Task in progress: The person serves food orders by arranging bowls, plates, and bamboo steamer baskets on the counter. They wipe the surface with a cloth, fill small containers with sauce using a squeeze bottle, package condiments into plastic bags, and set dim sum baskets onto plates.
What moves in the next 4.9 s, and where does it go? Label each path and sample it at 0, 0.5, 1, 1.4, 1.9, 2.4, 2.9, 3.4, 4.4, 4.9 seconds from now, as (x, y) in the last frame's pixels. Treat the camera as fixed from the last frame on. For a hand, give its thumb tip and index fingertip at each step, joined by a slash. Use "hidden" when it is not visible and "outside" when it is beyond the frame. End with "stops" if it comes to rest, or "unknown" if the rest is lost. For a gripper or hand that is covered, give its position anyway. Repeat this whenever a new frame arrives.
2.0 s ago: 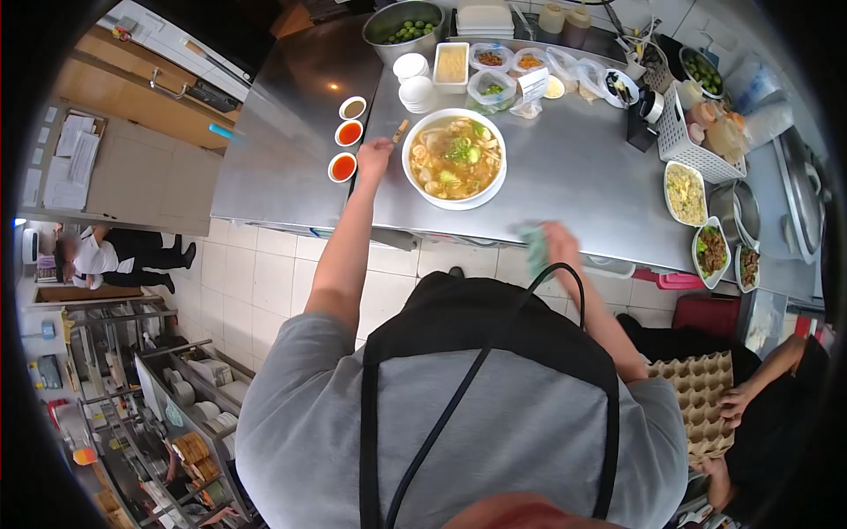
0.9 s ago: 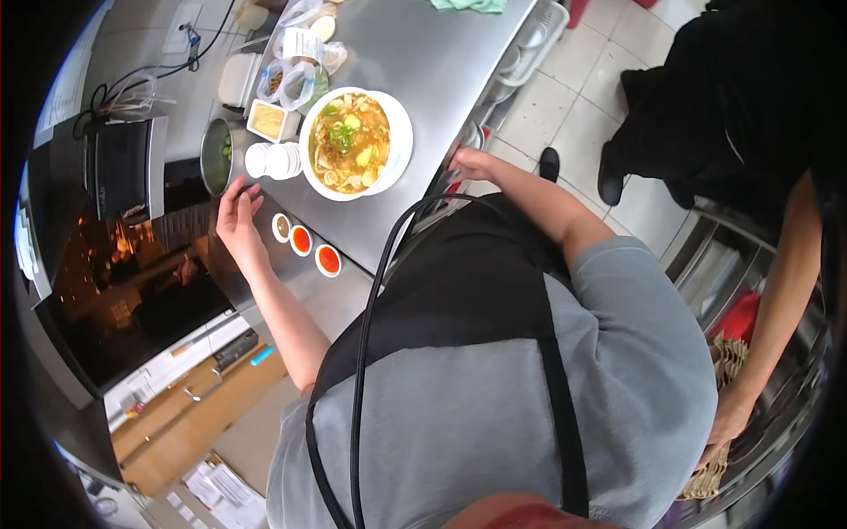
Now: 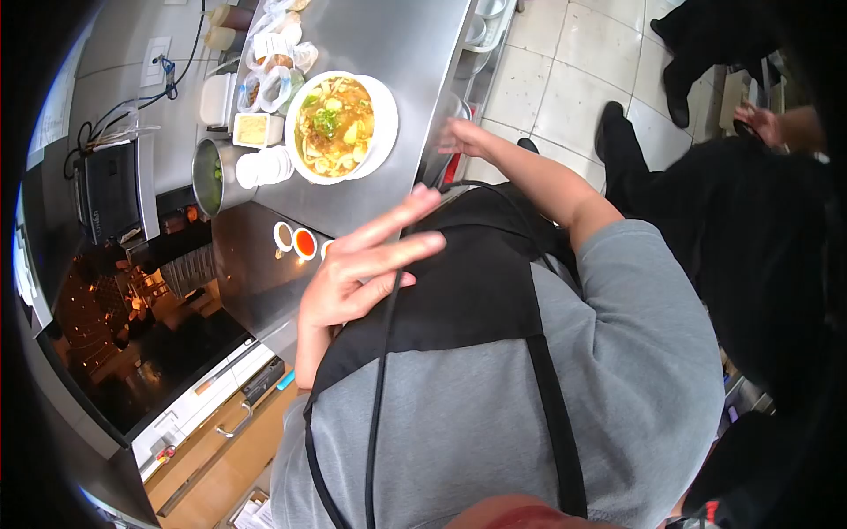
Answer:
wooden-handled serving spoon: hidden hidden hidden hidden hidden hidden hidden hidden (442, 126) (293, 89)
left hand: (410, 283)/(437, 241) (430, 299)/(475, 282) unknown
right hand: (442, 125)/(437, 123) (436, 153)/(424, 142) (429, 180)/(424, 173) (427, 182)/(424, 177) (418, 191)/(408, 179) (425, 177)/(430, 180) (424, 175)/(426, 177) (422, 189)/(414, 185) (445, 114)/(450, 104) (283, 73)/(287, 67)

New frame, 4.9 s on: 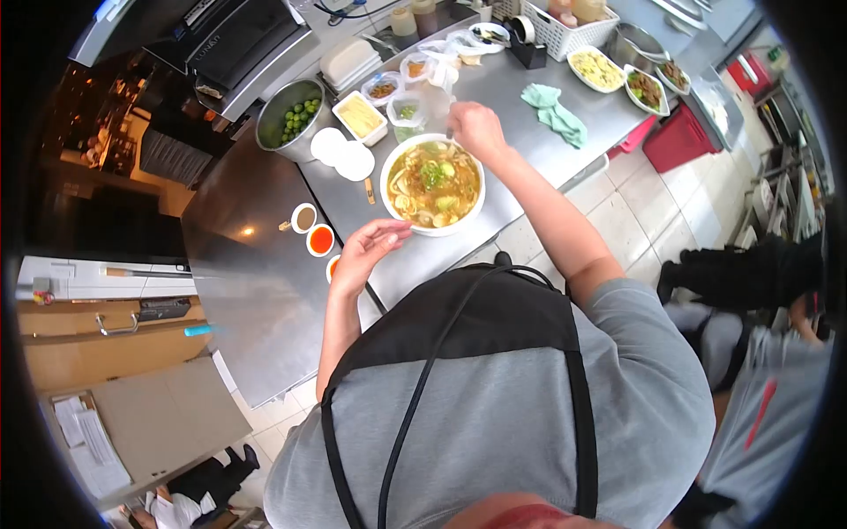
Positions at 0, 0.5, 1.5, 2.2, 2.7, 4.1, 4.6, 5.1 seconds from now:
green cleaning cloth: (555, 114) (555, 114) (555, 114) (545, 105) (539, 116) (585, 74) (585, 74) (568, 85)
white dish of fried rice: (596, 69) (596, 69) (596, 69) (596, 69) (596, 69) (593, 73) (546, 59) (529, 65)
wooden-handled serving spoon: (447, 139) (448, 148) (469, 103) (542, 98) (526, 109) (603, 49) (581, 38) (547, 24)
left hand: (395, 237)/(405, 225) (381, 191)/(391, 192) (370, 201)/(376, 199) (366, 172)/(368, 172) (521, 118)/(519, 111) (587, 96)/(578, 90) (544, 92)/(530, 85) (524, 99)/(514, 91)
right hand: (452, 121)/(459, 120) (462, 120)/(460, 115) (483, 98)/(479, 96) (547, 104)/(542, 97) (541, 115)/(537, 112) (625, 47)/(623, 40) (595, 117)/(587, 120) (539, 61)/(517, 65)

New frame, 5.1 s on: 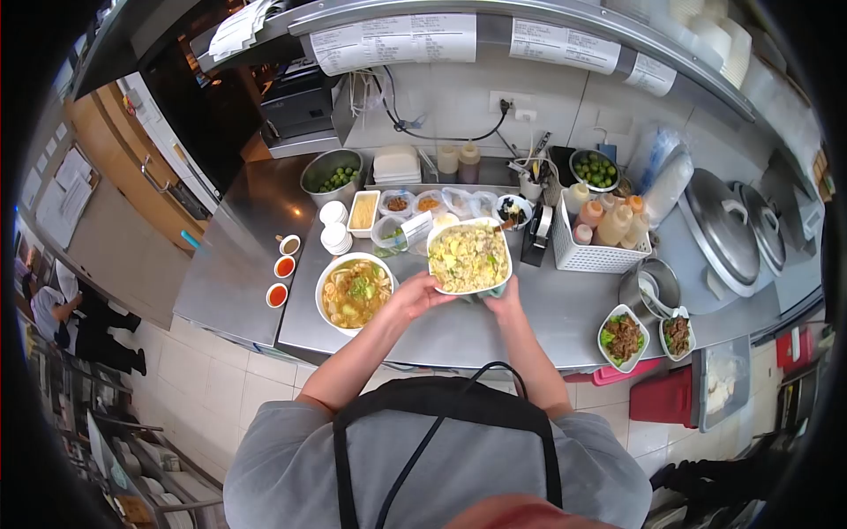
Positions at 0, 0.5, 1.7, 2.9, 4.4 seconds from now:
green cleaning cloth: (487, 292) (478, 308) (478, 306) (506, 295) (473, 347)
white dish of fried rice: (468, 257) (431, 252) (245, 249) (238, 243) (250, 249)
wooden-handled serving spoon: (500, 229) (461, 220) (243, 227) stops
left hand: (441, 281)/(448, 271) (404, 281)/(412, 271) (236, 264)/(239, 262) (319, 259)/(326, 250) (231, 242)/(227, 240)
right hand: (502, 259)/(484, 251) (497, 287)/(487, 288) (494, 318)/(496, 306) (494, 296)/(508, 276) (466, 353)/(462, 337)

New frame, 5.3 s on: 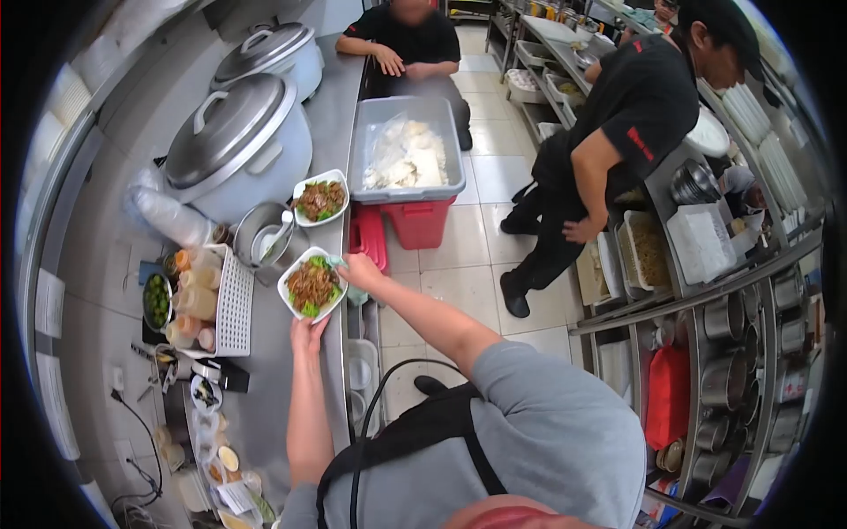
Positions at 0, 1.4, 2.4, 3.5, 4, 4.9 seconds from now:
green cleaning cloth: (349, 280) (315, 422) (285, 409) (281, 423) (281, 423) (276, 399)
white dish of beef and broccoli: (312, 284) (271, 426) (290, 460) (287, 453) stops
left hand: (313, 318)/(307, 301) (286, 464)/(271, 446) (311, 484)/(299, 473) unknown
right hand: (340, 271)/(343, 262) (282, 404)/(272, 417) (277, 383)/(271, 390) (192, 353)/(192, 297) unknown

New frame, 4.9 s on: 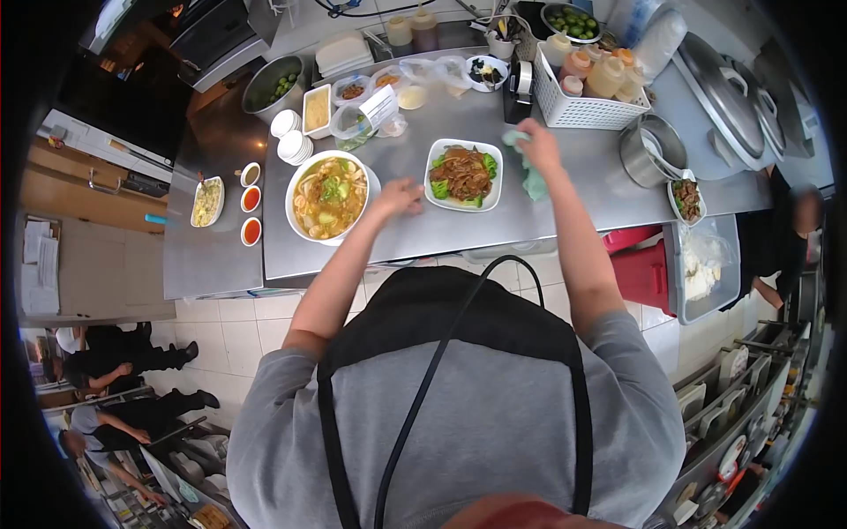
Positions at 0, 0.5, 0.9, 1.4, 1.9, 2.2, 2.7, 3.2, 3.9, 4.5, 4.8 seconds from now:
green cleaning cloth: (528, 164) (449, 134) (513, 149) (540, 186) (527, 180) (532, 185) (467, 171) (495, 139) (438, 167) stops
large white bowl of soup: (328, 197) (328, 197) (328, 197) (328, 197) (328, 197) (328, 197) (328, 197) (328, 196) (327, 197) (229, 290) (198, 290)
round white plate: (341, 201) (341, 201) (341, 201) (341, 201) hidden hidden hidden (344, 204) (340, 205) (246, 292) (213, 293)
white dish of beef and broccoli: (463, 175) (464, 175) (465, 175) (432, 163) (205, 246) (203, 262) (200, 235) stops
left hand: (420, 185)/(414, 177) (431, 193)/(439, 181) (432, 193)/(439, 181) (398, 189)/(405, 174) (213, 271)/(211, 265) (211, 280)/(211, 277) (197, 248)/(202, 256) (288, 217)/(293, 217) (280, 207)/(300, 200) (205, 300)/(220, 290) (183, 297)/(195, 288)
right hand: (518, 140)/(521, 130) (444, 139)/(440, 134) (500, 150)/(496, 143) (550, 164)/(549, 157) (511, 160)/(522, 141) (506, 174)/(527, 153) (438, 177)/(450, 157) (468, 133)/(476, 113) (359, 163)/(356, 169) (243, 252)/(250, 253) (210, 261)/(218, 262)

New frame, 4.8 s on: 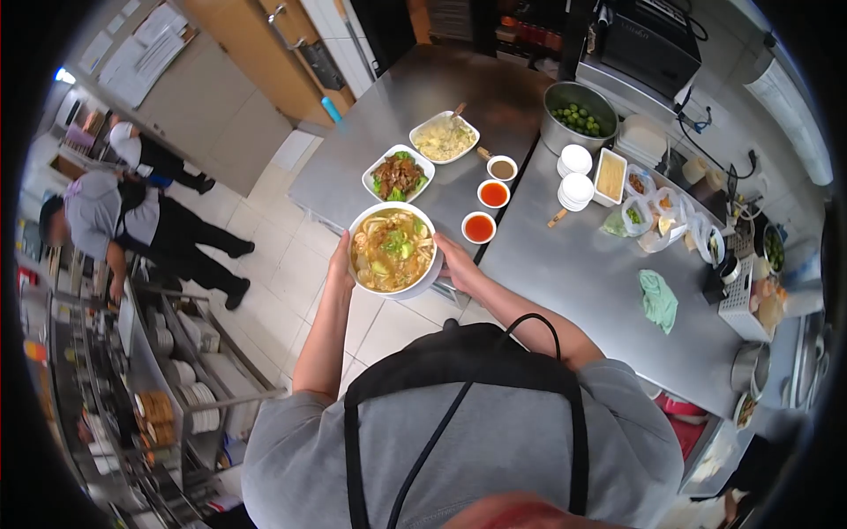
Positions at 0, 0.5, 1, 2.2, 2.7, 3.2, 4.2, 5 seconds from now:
large white bowl of soup: (392, 249) (389, 205) (421, 176) stops
round white plate: (402, 261) (399, 219) (424, 191) (455, 193) stops
white dish of beef and broccoli: (745, 411) (745, 411) (745, 411) (745, 411) (745, 411) (745, 411) (746, 409) (695, 351)
left hand: (347, 231)/(366, 231) (351, 191)/(371, 190) (379, 173)/(399, 167) (783, 282)/(797, 276) unknown
right hand: (439, 233)/(432, 234) (431, 189)/(424, 191) (520, 178)/(516, 177) (772, 311)/(773, 305) (667, 365)/(692, 339) (667, 365)/(690, 338) (739, 423)/(735, 421) (710, 369)/(708, 357)

